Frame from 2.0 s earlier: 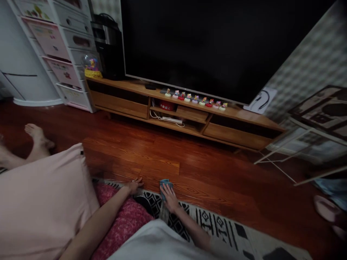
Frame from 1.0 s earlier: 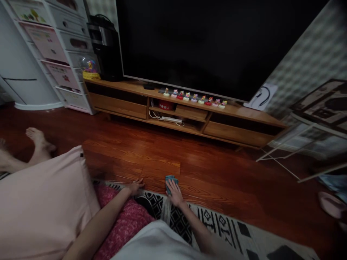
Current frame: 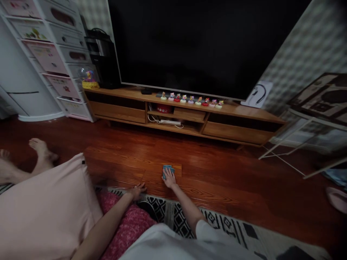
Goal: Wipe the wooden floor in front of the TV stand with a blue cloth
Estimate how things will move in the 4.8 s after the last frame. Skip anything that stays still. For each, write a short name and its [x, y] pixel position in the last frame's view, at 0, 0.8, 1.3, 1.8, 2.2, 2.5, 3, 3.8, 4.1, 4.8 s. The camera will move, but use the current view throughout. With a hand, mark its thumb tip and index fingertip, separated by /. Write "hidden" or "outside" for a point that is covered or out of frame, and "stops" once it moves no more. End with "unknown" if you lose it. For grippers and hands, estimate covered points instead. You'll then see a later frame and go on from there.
blue cloth: [168, 171] [179, 173] [167, 177] [165, 191] [163, 173] [164, 187] [177, 171] [182, 174] [170, 194] [169, 188]
right hand: [163, 178]/[163, 170] [172, 180]/[173, 172] [162, 186]/[161, 177] [161, 203]/[158, 191] [158, 179]/[157, 171] [162, 199]/[158, 188] [172, 177]/[171, 170] [175, 180]/[176, 173] [169, 207]/[165, 195] [168, 198]/[165, 188]

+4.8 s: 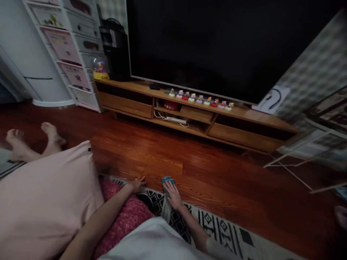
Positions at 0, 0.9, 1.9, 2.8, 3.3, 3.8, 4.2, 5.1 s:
blue cloth: [169, 184] [157, 176] [166, 179] [149, 162] [197, 164] [185, 177] [204, 179] [162, 161]
right hand: [166, 193]/[164, 183] [154, 186]/[151, 177] [167, 190]/[161, 180] [148, 170]/[144, 162] [194, 168]/[194, 162] [180, 183]/[181, 174] [202, 186]/[200, 177] [159, 168]/[159, 161]

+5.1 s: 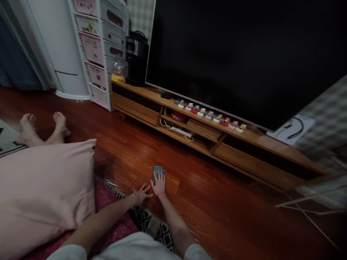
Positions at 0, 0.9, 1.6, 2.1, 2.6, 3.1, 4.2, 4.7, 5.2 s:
blue cloth: [158, 173] [163, 194] [188, 209] [166, 187] [168, 213] [175, 197] [168, 206] [163, 206] [167, 187]
left hand: [139, 205]/[153, 197] [138, 205]/[148, 192] [133, 201]/[145, 188] [132, 201]/[144, 188] [134, 200]/[144, 188] [132, 200]/[143, 188] stops
right hand: [153, 180]/[155, 171] [154, 202]/[160, 191] [178, 212]/[184, 206] [160, 193]/[162, 183] [164, 230]/[165, 211] [168, 205]/[171, 195] [161, 213]/[162, 202] [158, 213]/[156, 206] [161, 193]/[161, 185]

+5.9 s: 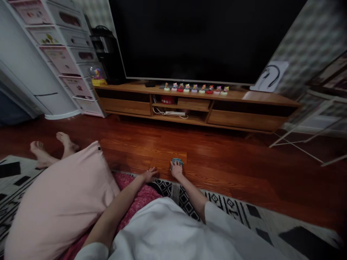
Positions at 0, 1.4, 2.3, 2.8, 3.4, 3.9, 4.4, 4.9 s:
blue cloth: [176, 164] [176, 174] [179, 167] [187, 179] [183, 171] [179, 162] [175, 178] [173, 165]
right hand: [171, 170]/[170, 162] [170, 182]/[170, 173] [173, 173]/[174, 165] [181, 185]/[182, 176] [177, 177]/[178, 169] [172, 166]/[174, 160] [170, 188]/[169, 178] [167, 172]/[167, 165]

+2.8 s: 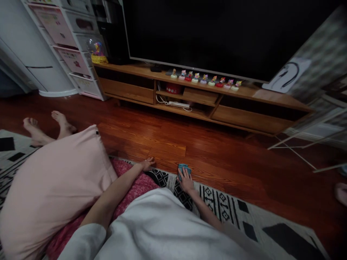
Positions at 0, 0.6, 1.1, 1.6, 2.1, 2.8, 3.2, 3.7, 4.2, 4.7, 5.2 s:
blue cloth: [184, 171] [181, 163] [177, 154] [172, 169] [171, 156] [178, 154] [174, 168] [179, 160] [180, 154] [175, 169] [189, 157]
right hand: [177, 177]/[178, 168] [173, 168]/[176, 161] [170, 158]/[172, 152] [166, 178]/[166, 169] [165, 163]/[166, 156] [172, 159]/[173, 153] [169, 174]/[169, 166] [173, 166]/[174, 158] [173, 158]/[175, 151] [168, 176]/[168, 167] [182, 161]/[184, 155]

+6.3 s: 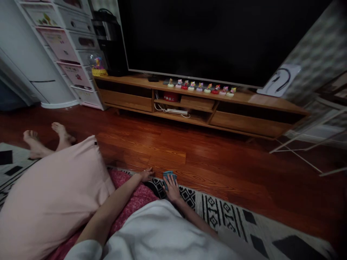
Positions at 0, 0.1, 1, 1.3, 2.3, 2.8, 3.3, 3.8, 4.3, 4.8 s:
blue cloth: [170, 178] [170, 173] [176, 163] [175, 165] [171, 176] [172, 166] [176, 161] [174, 172] [174, 172] [175, 161]
right hand: [163, 186]/[163, 177] [164, 179]/[164, 171] [171, 167]/[171, 161] [169, 171]/[169, 164] [166, 185]/[165, 176] [167, 173]/[166, 165] [169, 166]/[170, 160] [169, 180]/[169, 172] [169, 179]/[169, 171] [169, 166]/[171, 160]

